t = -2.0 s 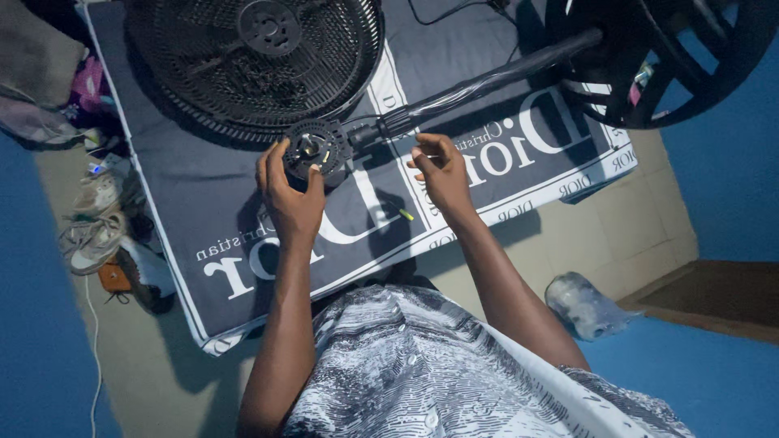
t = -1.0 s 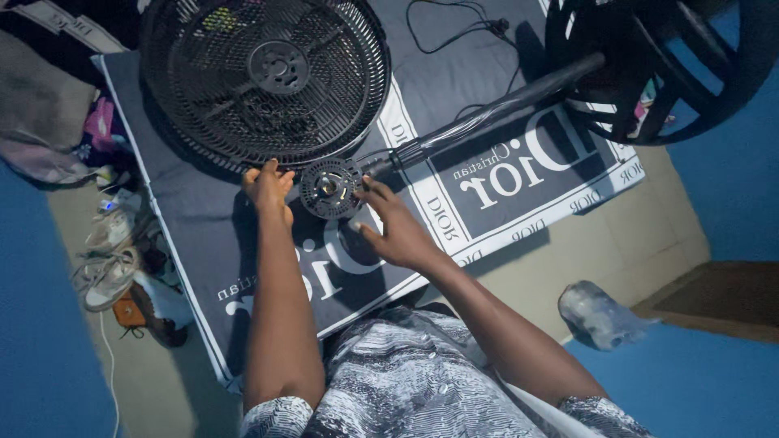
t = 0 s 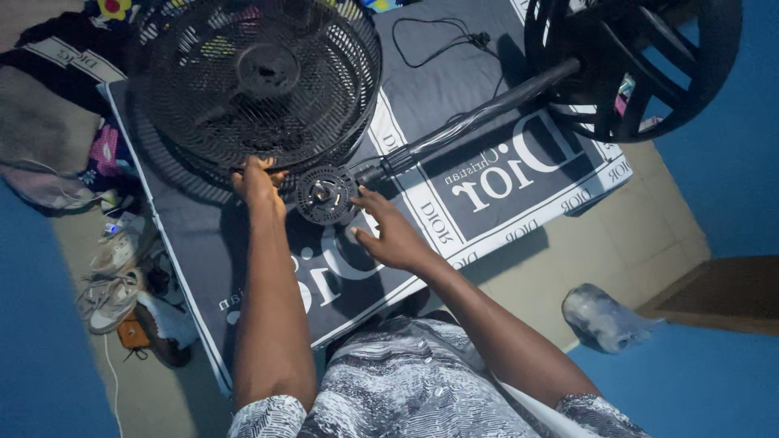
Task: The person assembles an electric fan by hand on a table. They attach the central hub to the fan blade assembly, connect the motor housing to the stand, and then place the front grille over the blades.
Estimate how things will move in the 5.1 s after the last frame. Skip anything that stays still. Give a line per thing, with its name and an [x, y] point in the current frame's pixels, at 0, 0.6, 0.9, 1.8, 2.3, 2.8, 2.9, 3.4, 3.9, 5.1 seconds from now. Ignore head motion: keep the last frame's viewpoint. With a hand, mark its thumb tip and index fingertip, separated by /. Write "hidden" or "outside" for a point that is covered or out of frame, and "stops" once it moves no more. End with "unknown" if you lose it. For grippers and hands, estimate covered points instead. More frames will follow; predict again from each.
black round fan grille: [262, 71] [240, 18] [249, 24] [248, 81] [257, 86] stops
left hand: [263, 160]/[251, 161] [248, 135]/[236, 137] [251, 138]/[237, 140] [259, 165]/[236, 175] [265, 171]/[256, 174] [255, 176]/[232, 176] [255, 178]/[230, 177] [280, 192]/[249, 191] [318, 205]/[290, 204] [270, 175]/[263, 168]
right hand: [354, 233]/[351, 197] [379, 229]/[383, 201] [390, 226]/[393, 199] [418, 183]/[418, 163] [419, 192]/[419, 175] [415, 195]/[417, 177] [416, 195]/[418, 178] [451, 171]/[450, 152] [475, 155]/[472, 136] [351, 165]/[353, 149]

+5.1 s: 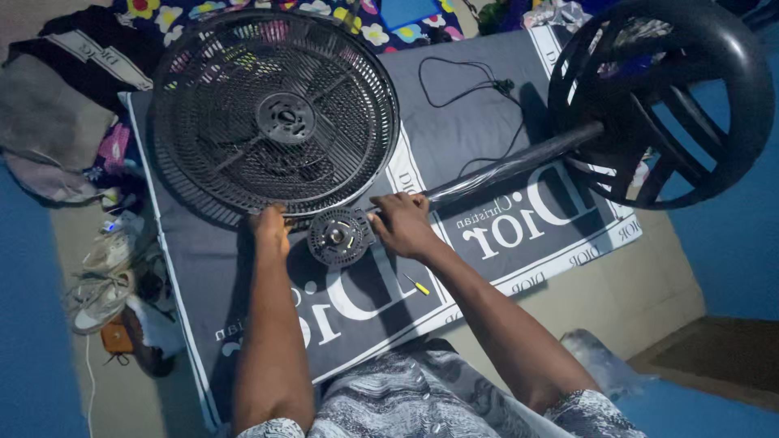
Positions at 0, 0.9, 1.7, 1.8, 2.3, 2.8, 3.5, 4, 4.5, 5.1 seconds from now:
black fan stand with base and motor: [523, 162] [522, 155] [519, 165] [519, 165] [519, 165] [527, 160] [523, 154] [534, 134] [509, 100] [378, 49]
black round fan grille: [282, 116] [309, 95] [317, 101] stops
black round fan grille: [273, 130] [298, 108] [311, 114] stops
left hand: [283, 208]/[276, 199] [309, 174]/[291, 173] [272, 214]/[255, 205] [304, 219]/[292, 213] [472, 227]/[469, 220] [499, 201]/[485, 172] [479, 201]/[468, 186] [502, 202]/[484, 175] [504, 186]/[477, 169] [400, 136]/[391, 141]
right hand: [370, 218]/[372, 200] [366, 221]/[367, 206] [464, 224]/[465, 207] [499, 228]/[501, 213] [545, 206]/[549, 192] [525, 160]/[524, 164] [521, 153]/[515, 158] [536, 141]/[528, 147] [516, 107]/[513, 109] [403, 108]/[407, 80]

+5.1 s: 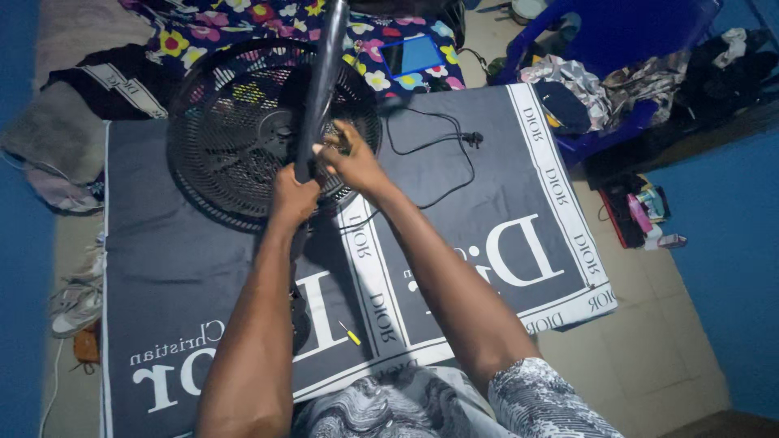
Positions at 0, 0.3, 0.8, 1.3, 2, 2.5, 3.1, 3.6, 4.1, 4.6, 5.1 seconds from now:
black fan stand with base and motor: [320, 91] [259, 92] [173, 121] [108, 145] [108, 203] [151, 232] [214, 255] [257, 253] [278, 256] [277, 258] [268, 267]
left hand: [322, 175]/[315, 179] [276, 172]/[273, 172] [222, 171]/[212, 172] [193, 179]/[184, 183] [200, 191]/[193, 212] [240, 208]/[228, 233] [286, 224]/[272, 249] [316, 219]/[307, 239] [336, 227]/[332, 243] [335, 228]/[330, 241] [335, 236]/[325, 242]
right hand: [318, 149]/[336, 122] [311, 211]/[316, 189] [293, 339]/[289, 285] [270, 280]/[275, 253] [332, 210]/[319, 202] [378, 209]/[371, 200] [423, 201]/[418, 199] [459, 194]/[453, 192] [472, 200]/[464, 198] [469, 206]/[468, 203] [466, 232]/[490, 208]

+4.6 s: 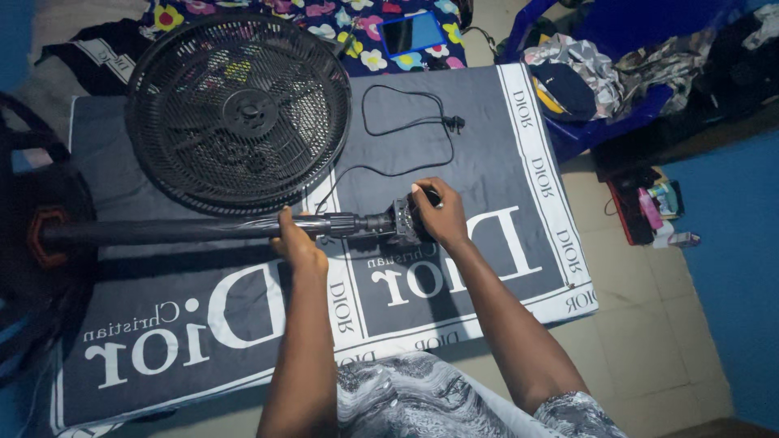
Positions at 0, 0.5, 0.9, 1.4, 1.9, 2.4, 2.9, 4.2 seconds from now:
black fan stand with base and motor: [195, 231] [176, 240] [173, 238] [210, 239] [244, 232] [237, 240] [237, 232] [227, 226]
black power cord with plug: [414, 127] [414, 127] [414, 127] [414, 127] [414, 127] [414, 127] [421, 137] [455, 171]
left hand: [284, 207]/[284, 221] [280, 215]/[276, 221] [285, 230]/[288, 241] [392, 251]/[378, 259] [449, 248]/[420, 194] [448, 246]/[421, 187] [444, 244]/[423, 185] [428, 217]/[404, 166]
right hand: [414, 188]/[416, 185] [407, 214]/[438, 191] [425, 241]/[458, 224] [476, 200]/[479, 197] [452, 223]/[453, 218] [434, 194]/[432, 186] [428, 201]/[424, 191] [455, 258]/[458, 250]

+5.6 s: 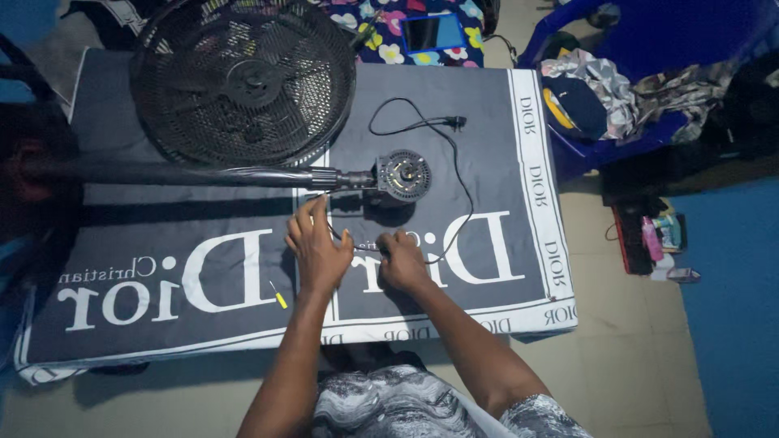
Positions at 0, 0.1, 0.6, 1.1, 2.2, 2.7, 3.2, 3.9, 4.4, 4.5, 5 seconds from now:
black fan stand with base and motor: [195, 175] [195, 175] [195, 175] [195, 175] [190, 161] [217, 184] [233, 203] [228, 199] [231, 200] [236, 200] [256, 212]
black power cord with plug: [458, 176] [454, 180] [439, 197] [444, 190] [436, 160] stops
left hand: [348, 237]/[324, 198] [341, 248]/[316, 215] [334, 271]/[338, 269] [282, 207]/[272, 210] [255, 155]/[235, 157] [287, 174]/[267, 175] [305, 194]/[281, 198] [300, 191]/[283, 195] [306, 197]/[294, 204] [309, 199]/[295, 203] [359, 241]/[321, 241]
right hand: [384, 261]/[380, 242] [382, 271]/[378, 258] [381, 306]/[375, 300] [399, 253]/[411, 232] [382, 196]/[418, 147] [423, 207]/[455, 155] [443, 229]/[474, 175] [427, 234]/[467, 179] [422, 233]/[475, 185] [423, 232]/[478, 186] [458, 256]/[500, 213]

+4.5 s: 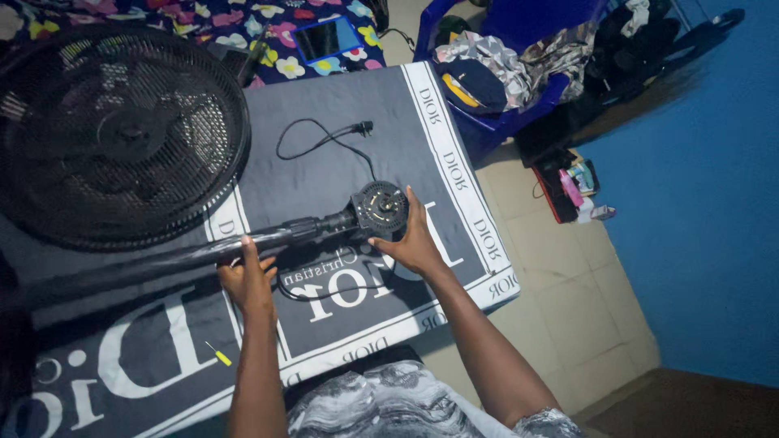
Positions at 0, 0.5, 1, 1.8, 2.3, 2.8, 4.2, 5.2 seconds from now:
black fan stand with base and motor: [168, 263] [191, 267] stops
black power cord with plug: [369, 164] [369, 164] [406, 203] [437, 201] [448, 211] [448, 211] [431, 219] [386, 185]
small yellow screwdriver: [222, 356] [222, 356] [222, 356] [222, 356] [254, 348] [248, 344] [468, 245] hidden
left hand: [248, 241]/[237, 247] [311, 269]/[274, 278] [378, 319]/[347, 313] [359, 318]/[344, 313] [271, 368]/[259, 374] [257, 367]/[250, 372] [444, 294]/[436, 287] [425, 217]/[422, 207]
right hand: [372, 244]/[412, 186] [411, 256]/[439, 206] [429, 288]/[430, 265] [451, 269]/[456, 268] [357, 337]/[365, 331] [337, 374]/[344, 364] [478, 248]/[489, 245] [367, 170]/[355, 153]

